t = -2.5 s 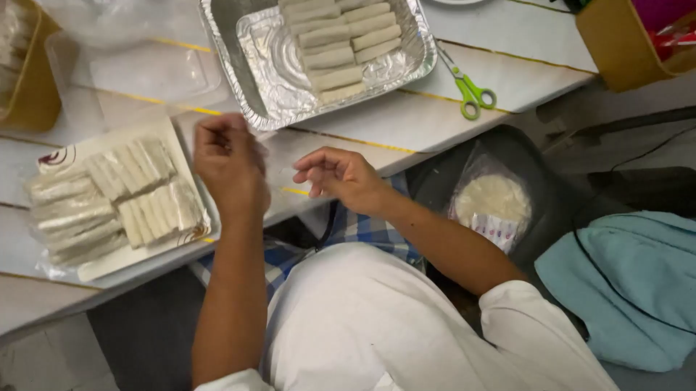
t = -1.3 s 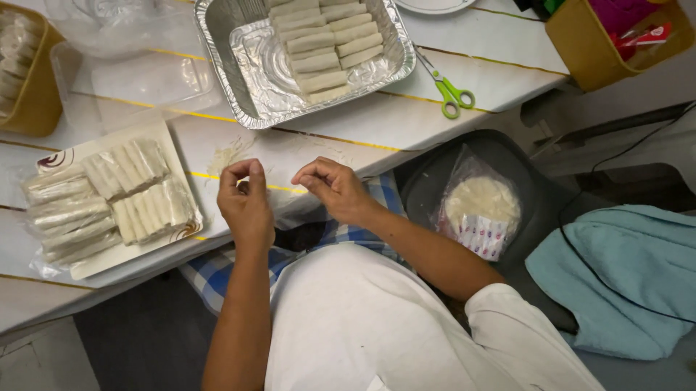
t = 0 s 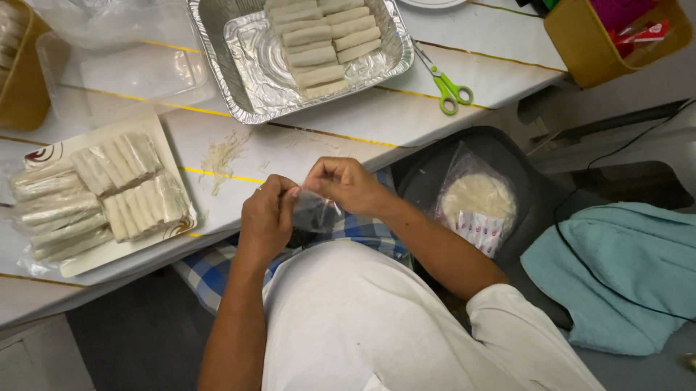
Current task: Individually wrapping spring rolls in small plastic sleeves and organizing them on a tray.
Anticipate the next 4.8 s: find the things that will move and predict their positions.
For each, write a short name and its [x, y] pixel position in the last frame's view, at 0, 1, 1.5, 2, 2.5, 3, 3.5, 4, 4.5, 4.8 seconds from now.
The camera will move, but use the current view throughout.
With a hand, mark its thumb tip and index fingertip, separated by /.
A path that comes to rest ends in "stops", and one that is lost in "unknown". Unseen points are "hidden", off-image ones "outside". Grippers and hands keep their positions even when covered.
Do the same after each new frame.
clear plastic sleeve: [312, 210] [318, 209] [320, 208] [306, 209] [315, 201] [293, 209] [266, 189] [258, 190] [285, 183] [299, 165]
left hand: [296, 187]/[294, 198] [311, 190]/[310, 179] [304, 184]/[305, 205] [284, 176]/[291, 187] [290, 181]/[296, 190] [278, 170]/[273, 175] [234, 153]/[225, 167] [244, 152]/[237, 154] [242, 159]/[234, 159] [269, 171]/[217, 155]
right hand: [304, 184]/[309, 189] [310, 168]/[321, 183] [310, 175]/[313, 183] [317, 177]/[309, 163] [320, 165]/[323, 182] [322, 182]/[303, 154] [320, 183]/[317, 193] [356, 161]/[315, 163] [330, 183]/[327, 194] [331, 163]/[338, 186]

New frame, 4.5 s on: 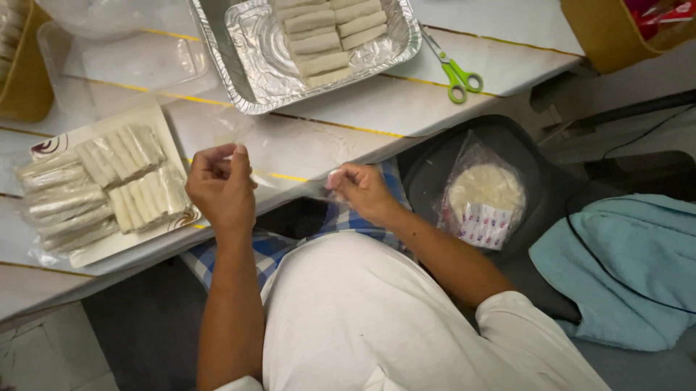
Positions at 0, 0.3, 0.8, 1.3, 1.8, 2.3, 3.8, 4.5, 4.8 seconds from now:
clear plastic sleeve: [285, 174] [300, 155] [306, 156] [305, 161] [298, 157] [292, 153] [294, 156] [285, 148] [293, 146]
left hand: [241, 149]/[233, 149] [268, 162]/[214, 145] [340, 182]/[325, 167] [328, 180]/[323, 173] [335, 193]/[330, 184] [321, 179]/[317, 170] [325, 179]/[319, 179] [323, 182]/[311, 164] [322, 181]/[314, 168]
right hand: [331, 173]/[328, 185] [333, 153]/[340, 176] [325, 161]/[341, 178] [323, 159]/[329, 180] [321, 169]/[332, 184] [323, 169]/[321, 177] [325, 167]/[327, 179] [320, 171]/[316, 173] [321, 168]/[327, 173]

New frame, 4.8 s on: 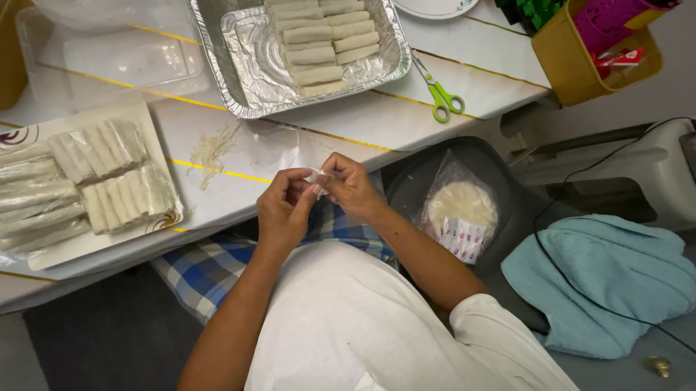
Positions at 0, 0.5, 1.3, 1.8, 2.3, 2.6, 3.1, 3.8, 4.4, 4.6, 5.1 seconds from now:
clear plastic sleeve: [289, 150] [291, 154] [296, 163] [305, 165] [310, 188] [314, 192] [310, 206] [315, 210] [307, 211] stops
left hand: [317, 186]/[310, 173] [311, 182]/[308, 183] [300, 181]/[299, 185] [315, 183]/[303, 151] [308, 177]/[304, 181] [304, 176]/[302, 180] [300, 180]/[299, 191] [308, 188]/[306, 194] [290, 180]/[295, 200] [288, 178]/[294, 188] [288, 176]/[293, 190]
right hand: [315, 174]/[321, 179] [313, 179]/[319, 178] [322, 170]/[325, 180] [320, 174]/[326, 188] [319, 188]/[320, 180] [321, 185]/[320, 184] [312, 186]/[316, 194] [315, 176]/[322, 196] [307, 177]/[315, 191] [297, 190]/[301, 187] [303, 181]/[307, 186]

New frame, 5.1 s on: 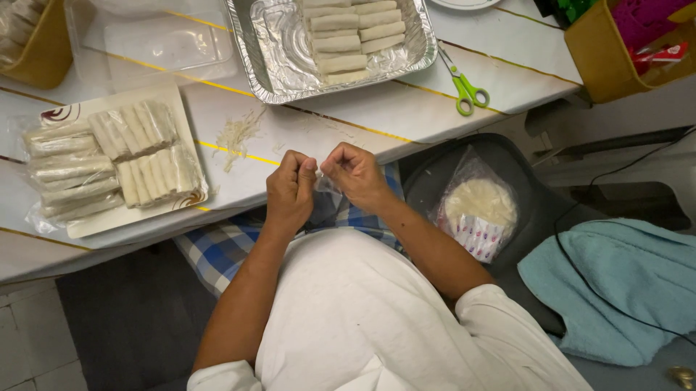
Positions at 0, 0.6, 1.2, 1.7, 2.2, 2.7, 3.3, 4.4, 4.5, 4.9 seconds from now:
clear plastic sleeve: [324, 190] [323, 192] [327, 195] [332, 194] [341, 194] [332, 194] [331, 191] [329, 196] stops
left hand: [308, 157]/[312, 172] [302, 158]/[308, 169] [310, 157]/[312, 171] [319, 160]/[316, 156] [328, 170]/[327, 167] [312, 160]/[314, 173] [314, 163]/[316, 168] [309, 158]/[314, 178] stops
right hand: [322, 163]/[326, 169] [317, 180]/[321, 166] [317, 180]/[327, 176] [321, 170]/[328, 168] [331, 156]/[331, 165] [322, 181]/[326, 165] [324, 165]/[327, 171] [325, 164]/[330, 162] [325, 164]/[327, 157] [318, 173]/[323, 164]

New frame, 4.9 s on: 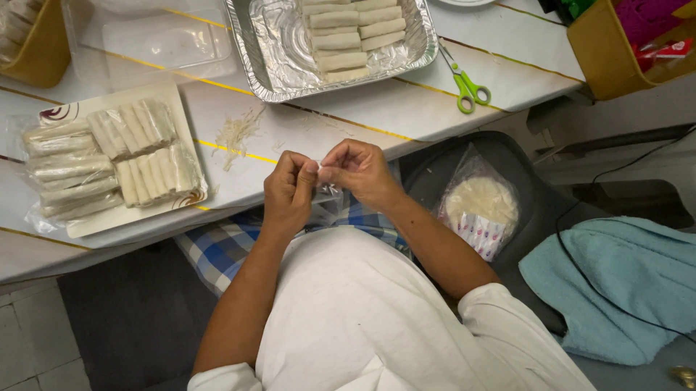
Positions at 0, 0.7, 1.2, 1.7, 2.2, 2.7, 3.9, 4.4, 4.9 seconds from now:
left hand: [311, 162]/[315, 174] [327, 173]/[312, 166] [316, 169]/[306, 158] [307, 162]/[307, 159] [315, 166]/[295, 146] [315, 167]/[297, 154] [306, 164]/[299, 159] [306, 159]/[315, 145] [322, 170]/[323, 179]
right hand: [317, 173]/[322, 164] [315, 173]/[328, 166] [316, 182]/[326, 177] [324, 162]/[326, 164] [319, 173]/[324, 166] [321, 168]/[322, 163] [315, 179]/[313, 162] [337, 162]/[339, 169] [323, 187]/[328, 166]

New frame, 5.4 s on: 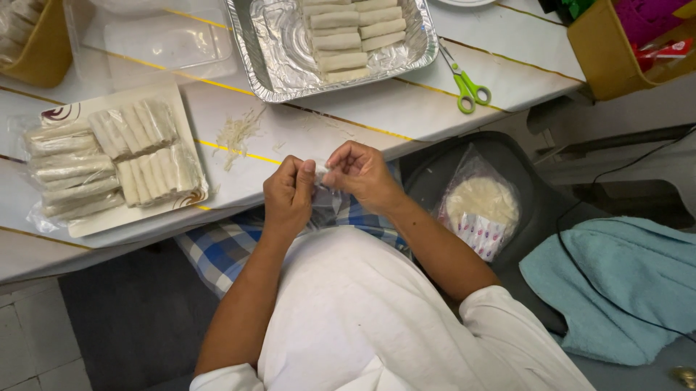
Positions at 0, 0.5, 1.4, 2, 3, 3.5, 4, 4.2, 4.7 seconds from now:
clear plastic sleeve: [327, 199] [321, 188] [296, 206] [290, 204] [287, 197] [287, 203] [293, 193] [289, 200] [289, 201]
left hand: [307, 160]/[311, 183] [296, 156]/[300, 168] [268, 160]/[276, 172] [269, 167]/[272, 174] [263, 165]/[267, 163] [252, 160]/[268, 180] [265, 162]/[274, 192] [255, 160]/[268, 174] [257, 165]/[270, 179]
right hand: [322, 176]/[328, 164] [334, 163]/[326, 152] [288, 179]/[295, 166] [286, 176]/[299, 154] [284, 167]/[283, 166] [285, 165]/[288, 178] [310, 143]/[307, 163] [296, 156]/[293, 155] [291, 164]/[295, 178]

